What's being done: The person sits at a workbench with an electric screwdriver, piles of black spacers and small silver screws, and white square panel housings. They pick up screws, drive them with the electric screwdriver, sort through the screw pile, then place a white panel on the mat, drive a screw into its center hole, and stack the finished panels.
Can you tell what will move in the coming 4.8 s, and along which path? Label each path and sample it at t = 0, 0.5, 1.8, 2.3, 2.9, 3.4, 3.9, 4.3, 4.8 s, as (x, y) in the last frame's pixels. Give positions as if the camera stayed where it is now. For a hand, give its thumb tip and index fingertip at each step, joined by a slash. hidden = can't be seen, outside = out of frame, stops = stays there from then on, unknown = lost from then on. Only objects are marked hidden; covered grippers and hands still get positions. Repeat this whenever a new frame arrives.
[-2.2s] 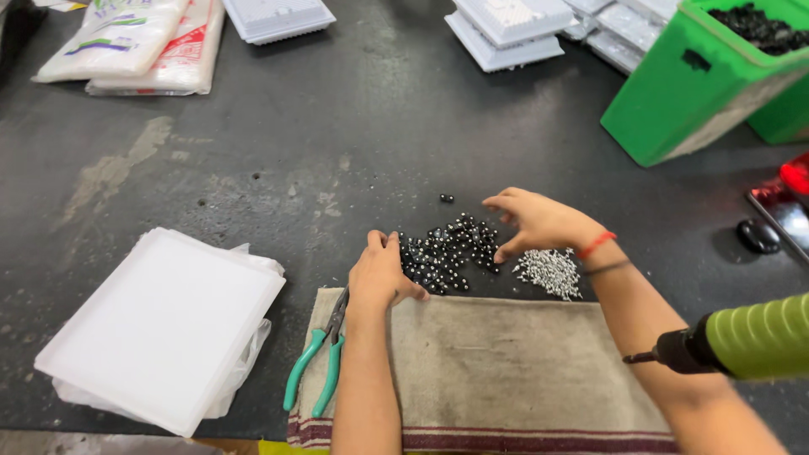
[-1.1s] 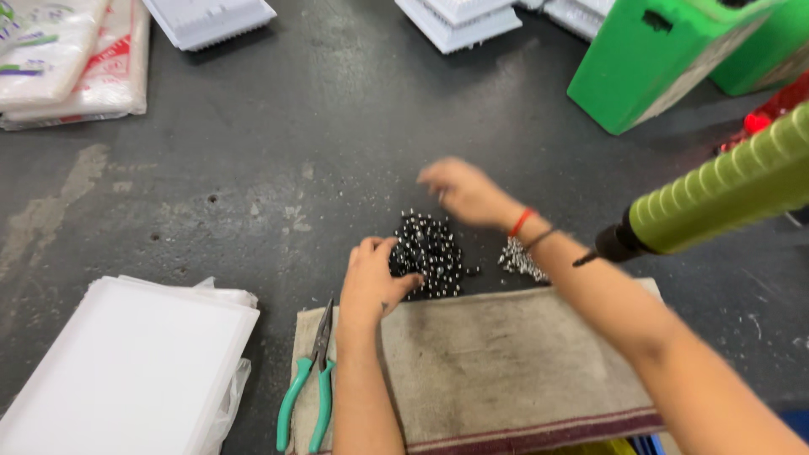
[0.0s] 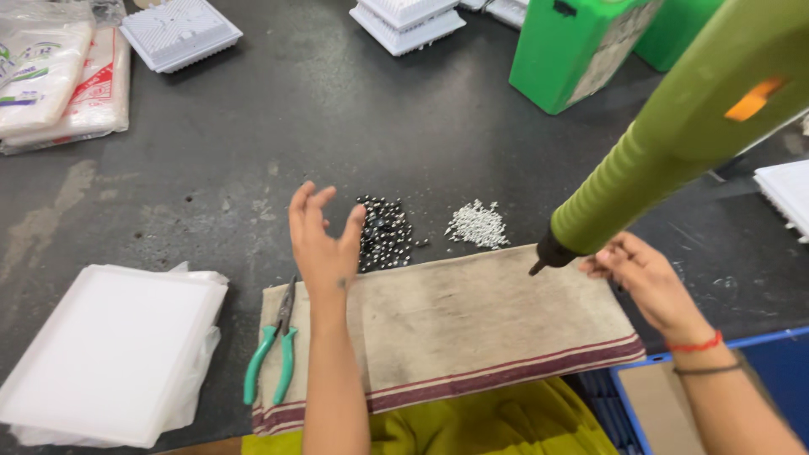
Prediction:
left hand: (366, 212)/(340, 193) (514, 386)/(509, 375) (501, 447)/(493, 434) (467, 388)/(464, 379) (352, 187)/(354, 183) (386, 203)/(382, 204) (367, 190)/(367, 193) (364, 184)/(362, 182) (372, 183)/(378, 193)
right hand: (600, 251)/(585, 237) (573, 262)/(564, 249) (575, 269)/(569, 268) (577, 264)/(568, 259) (494, 265)/(485, 255) (403, 259)/(386, 232) (417, 200)/(410, 196) (416, 192)/(409, 178) (453, 210)/(442, 189)

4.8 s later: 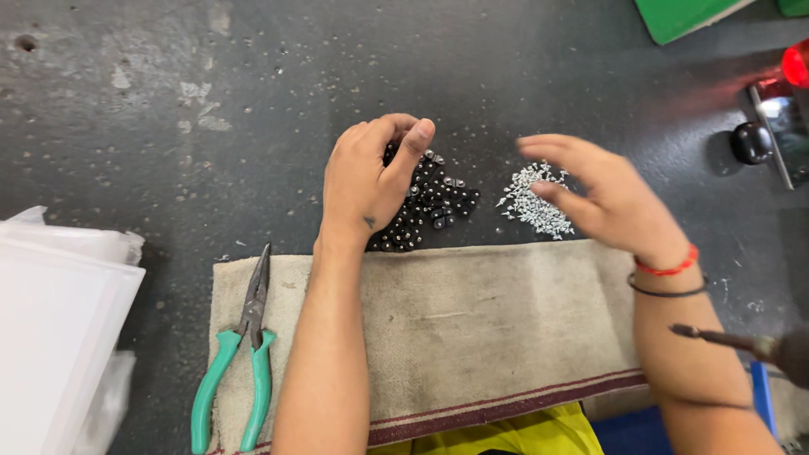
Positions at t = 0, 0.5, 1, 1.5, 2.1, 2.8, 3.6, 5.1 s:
pile of small silver screws: (538, 202) (534, 200) (535, 196) (536, 197) (521, 193) (532, 200) (517, 197) (522, 194)
left hand: (427, 124)/(419, 131) (426, 123)/(416, 134) (419, 125)/(412, 132) (416, 123)/(409, 132) (412, 122)/(407, 132) stops
right hand: (533, 192)/(523, 152) (533, 201)/(528, 186) (525, 126)/(512, 117) (547, 111)/(529, 107) (514, 223)/(496, 187) (582, 134)/(565, 122) (566, 170)/(556, 161) (542, 254)/(515, 242)

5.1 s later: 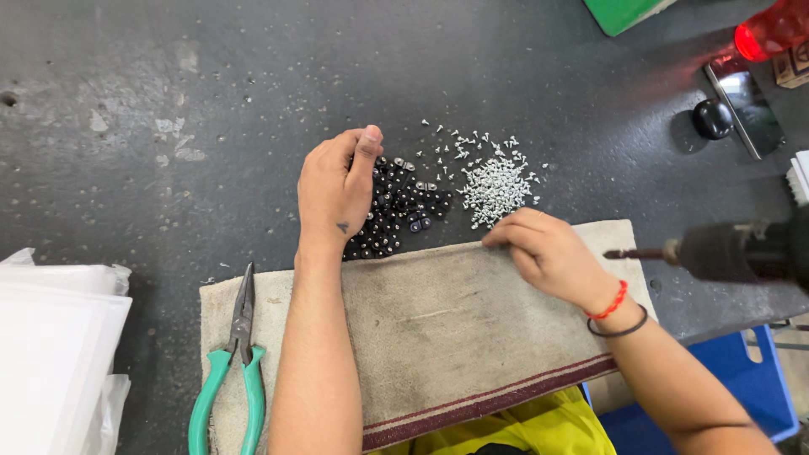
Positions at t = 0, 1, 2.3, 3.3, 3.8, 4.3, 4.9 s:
pile of small silver screws: (496, 187) (508, 171) (487, 180) (497, 189) stops
right hand: (521, 242)/(494, 233) (415, 227)/(417, 149) (496, 183)/(464, 173) (491, 157)/(496, 152) (486, 154)/(490, 149) (485, 161)/(488, 153) (487, 161)/(493, 158)

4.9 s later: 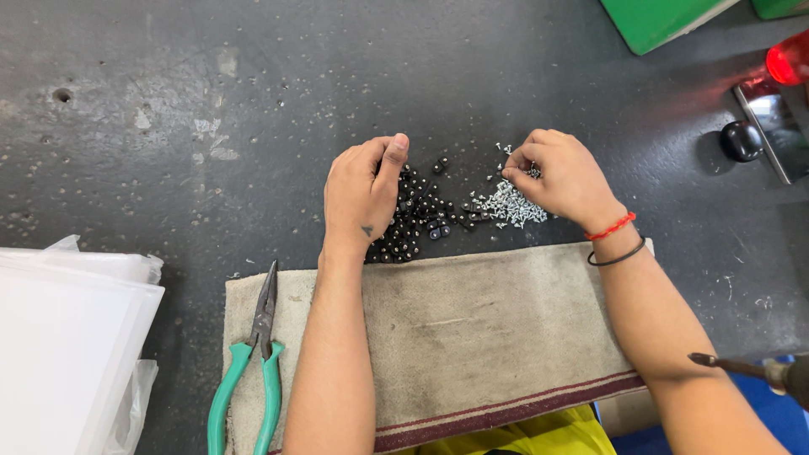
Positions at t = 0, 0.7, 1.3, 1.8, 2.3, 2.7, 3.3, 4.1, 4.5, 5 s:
right hand: (507, 174)/(513, 171) (494, 229)/(468, 200) (495, 205)/(481, 191) (567, 157)/(538, 143) (552, 222)/(546, 175) (538, 184)/(528, 170) (544, 187)/(535, 177) (532, 227)/(530, 178) (540, 188)/(538, 175) (558, 168)/(546, 159)

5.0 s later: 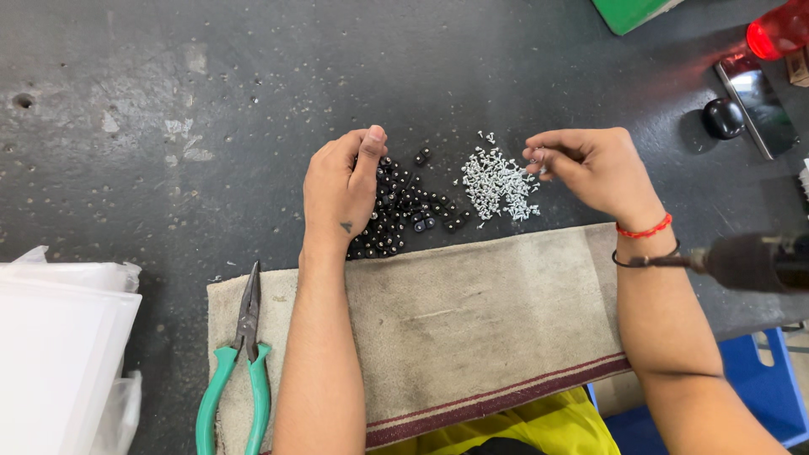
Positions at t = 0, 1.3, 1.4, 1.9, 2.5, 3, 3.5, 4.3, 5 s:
right hand: (541, 152)/(529, 143) (500, 186)/(504, 174) (491, 180)/(484, 162) (518, 193)/(518, 180) (517, 191)/(511, 158) (517, 179)/(508, 165) (538, 156)/(523, 144) (490, 174)/(489, 167) (535, 144)/(529, 131)

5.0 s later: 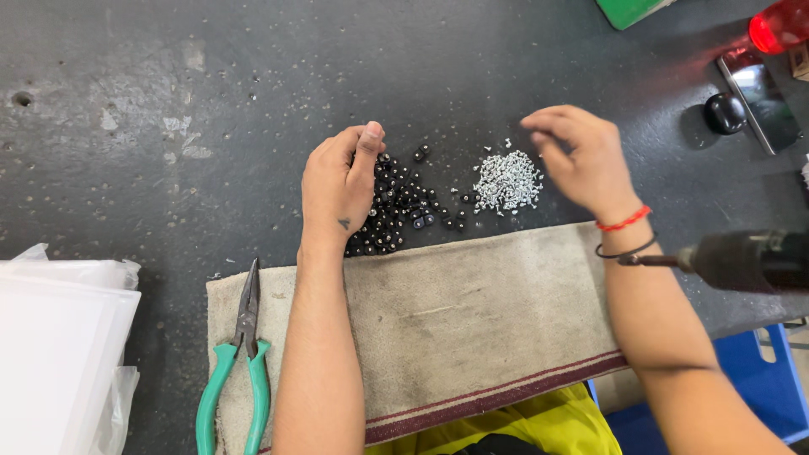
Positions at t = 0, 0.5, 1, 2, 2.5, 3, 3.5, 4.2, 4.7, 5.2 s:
pile of small silver screws: (507, 181) (507, 181) (507, 181) (499, 183) (486, 177) (496, 180) stops
right hand: (534, 140)/(528, 127) (539, 147)/(513, 132) (544, 147)/(521, 137) (478, 190)/(477, 175) (473, 198)/(474, 189) (505, 199)/(504, 192) (523, 199)/(515, 191) (522, 175)/(534, 197) (506, 135)/(521, 166) (505, 135)/(498, 165)

